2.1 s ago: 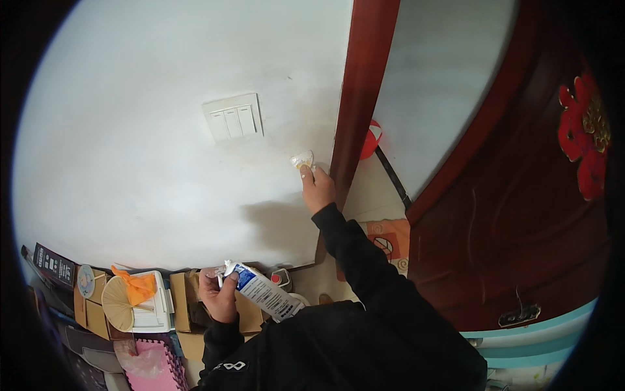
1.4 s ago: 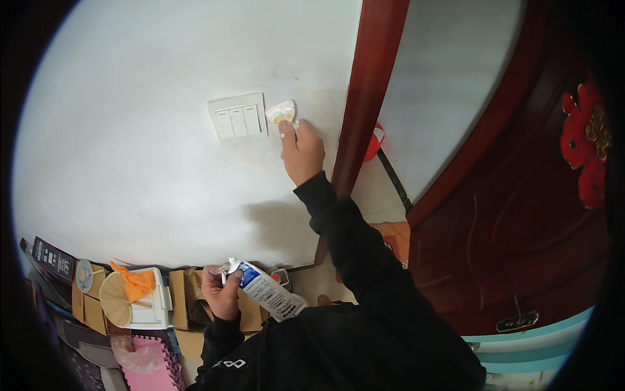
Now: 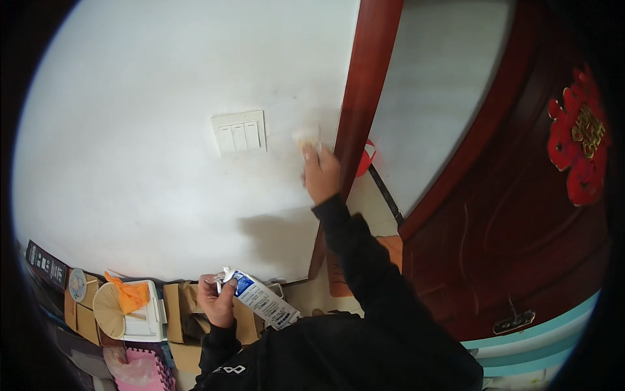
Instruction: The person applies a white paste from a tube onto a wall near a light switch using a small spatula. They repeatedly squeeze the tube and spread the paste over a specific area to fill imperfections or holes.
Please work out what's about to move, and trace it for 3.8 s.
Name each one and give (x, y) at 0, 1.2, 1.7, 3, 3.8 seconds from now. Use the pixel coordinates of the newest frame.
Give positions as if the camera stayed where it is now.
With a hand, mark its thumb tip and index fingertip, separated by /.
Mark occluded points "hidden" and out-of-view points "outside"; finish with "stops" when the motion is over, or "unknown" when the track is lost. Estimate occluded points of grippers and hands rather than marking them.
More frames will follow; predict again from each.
small yellow spatula: (308, 139) (302, 160) (286, 179) (303, 166) (288, 158)
right hand: (306, 146)/(307, 160) (301, 163)/(306, 176) (284, 185)/(286, 197) (305, 174)/(316, 180) (291, 165)/(303, 173)

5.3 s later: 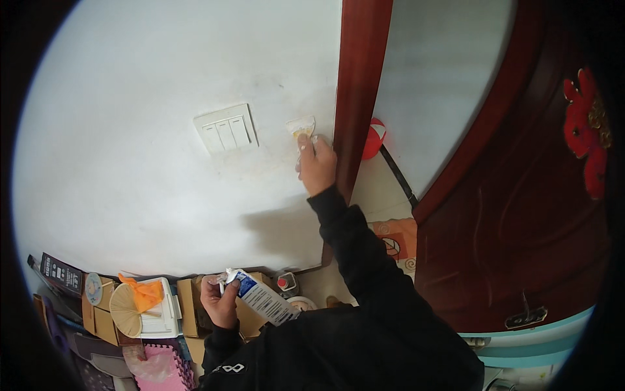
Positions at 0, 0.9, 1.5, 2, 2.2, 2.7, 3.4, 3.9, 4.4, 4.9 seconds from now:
white and blue paste tube: (262, 298) (265, 297) (265, 297) (267, 296) (267, 299) (271, 274) (332, 226) (342, 208) (322, 199) (315, 193)
small yellow spatula: (303, 131) (301, 91) (287, 82) (297, 87) (333, 145) (304, 263) (367, 234) (367, 215) (348, 194) (338, 188)
slim white nozzle: (222, 286) (224, 286) (225, 287) (226, 287) (224, 286) (231, 260) (330, 268) (338, 249) (329, 241) (313, 228)
left hand: (234, 283)/(224, 281) (235, 282)/(226, 281) (237, 283)/(226, 284) (237, 282)/(228, 281) (236, 281)/(227, 280) (242, 251)/(231, 248) (342, 259)/(342, 262) (349, 240)/(348, 238) (337, 230)/(336, 219) (322, 210)/(325, 203)
right hand: (299, 145)/(301, 159) (303, 99)/(318, 111) (292, 84)/(312, 90) (304, 93)/(321, 102) (335, 154)/(343, 156) (292, 282)/(291, 269) (355, 253)/(349, 244) (356, 230)/(352, 222) (341, 207)/(336, 205) (331, 204)/(331, 200)

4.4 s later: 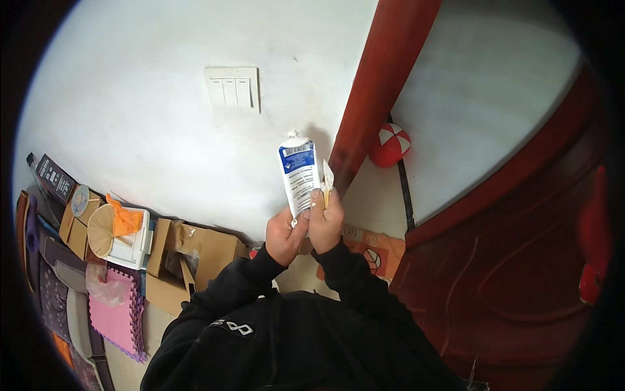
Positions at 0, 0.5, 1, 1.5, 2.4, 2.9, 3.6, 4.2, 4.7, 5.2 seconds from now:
white and blue paste tube: (301, 179) (293, 169) (291, 171) (294, 173) (293, 175) (293, 177) (292, 179) (290, 178) (298, 159) (288, 136)
small yellow spatula: (328, 182) (317, 171) (317, 161) (320, 155) (318, 158) (315, 148) (313, 146) (302, 149) (302, 121) (299, 130)
slim white nozzle: (294, 223) (279, 202) (281, 202) (280, 193) (269, 180) (270, 179) (270, 177) (256, 172) (260, 152) (270, 141)
left hand: (305, 215)/(309, 204) (293, 187)/(301, 183) (295, 187)/(304, 179) (296, 178)/(303, 171) (286, 166)/(295, 163) (287, 166)/(298, 159) (285, 162)/(295, 157) (281, 161)/(268, 143) (280, 138)/(269, 132) (286, 127)/(273, 123)
right hand: (316, 192)/(313, 190) (304, 184)/(306, 181) (305, 171)/(307, 173) (308, 163)/(307, 168) (299, 165)/(302, 167) (298, 156)/(302, 159) (296, 152)/(302, 156) (295, 155)/(304, 159) (294, 131)/(295, 118) (300, 128)/(293, 115)

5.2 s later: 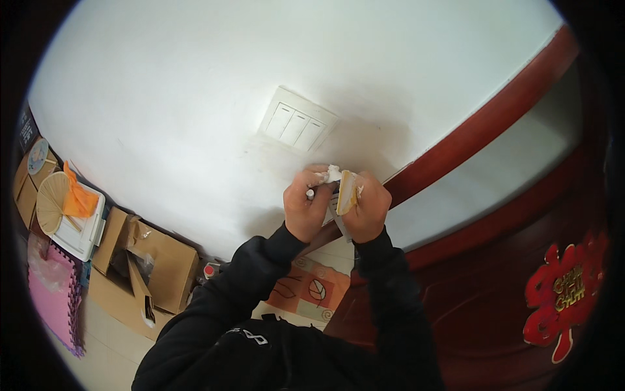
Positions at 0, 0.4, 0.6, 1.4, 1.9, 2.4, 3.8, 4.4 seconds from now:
white and blue paste tube: (333, 195) (331, 182) (336, 202) (343, 210) (342, 207) (332, 211) (334, 202) (331, 195)
small yellow spatula: (347, 194) (342, 189) (363, 189) (376, 199) (380, 179) (370, 194) (353, 182) (348, 170)
left hand: (329, 184)/(321, 177) (328, 179)/(321, 173) (325, 187)/(319, 180) (327, 191)/(339, 188) (325, 196)/(335, 181) (331, 201)/(329, 190) (318, 194)/(318, 182) (316, 186)/(315, 170)
right hand: (346, 191)/(347, 179) (332, 182)/(341, 171) (344, 185)/(347, 175) (349, 192)/(351, 183) (347, 178)/(351, 171) (341, 190)/(343, 184) (340, 191)/(341, 184) (338, 181)/(339, 176)

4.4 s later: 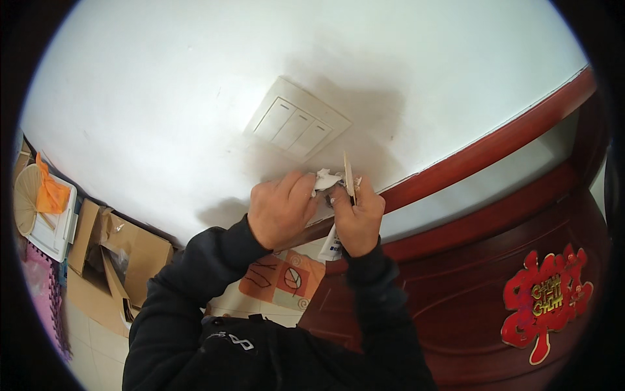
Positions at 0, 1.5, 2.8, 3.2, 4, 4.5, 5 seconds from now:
white and blue paste tube: (329, 207) (317, 214) (232, 309) (227, 307) (227, 307) (221, 308) (215, 305)
small yellow spatula: (349, 179) (344, 172) (331, 166) (310, 195) (298, 190) (299, 188) (305, 185)
left hand: (312, 196)/(313, 179) (316, 186)/(311, 183) (209, 273)/(217, 261) (203, 270)/(209, 259) (202, 270)/(209, 257) (194, 271)/(203, 258) (186, 268)/(196, 257)
right hand: (337, 190)/(338, 186) (333, 184)/(338, 182) (322, 187)/(317, 195) (305, 210)/(304, 216) (294, 203)/(291, 209) (297, 201)/(294, 209) (300, 197)/(296, 204)

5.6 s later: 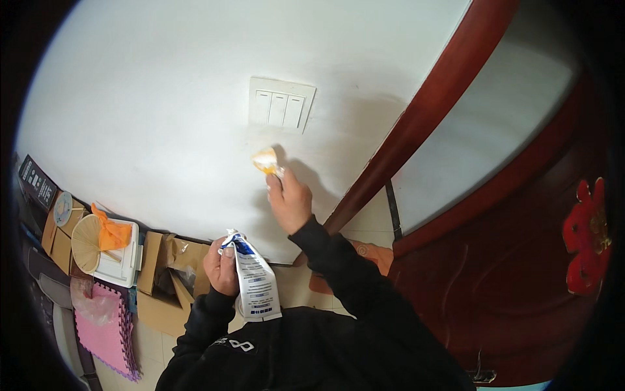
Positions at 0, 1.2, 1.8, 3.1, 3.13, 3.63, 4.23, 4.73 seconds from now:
small yellow spatula: (267, 161) (294, 145) (312, 153) (348, 109) (350, 114) (355, 91) (341, 74) (370, 112)
left hand: (226, 247)/(234, 237) (220, 249)/(227, 240) (213, 249)/(222, 240) (222, 248)/(232, 238) (222, 248)/(232, 238) (219, 249)/(228, 239) stops
right hand: (271, 178)/(276, 181) (302, 155)/(314, 164) (319, 162)/(330, 172) (350, 121)/(352, 136) (350, 123)/(351, 138) (355, 110)/(356, 128) (350, 92)/(357, 110) (373, 136)/(369, 135)

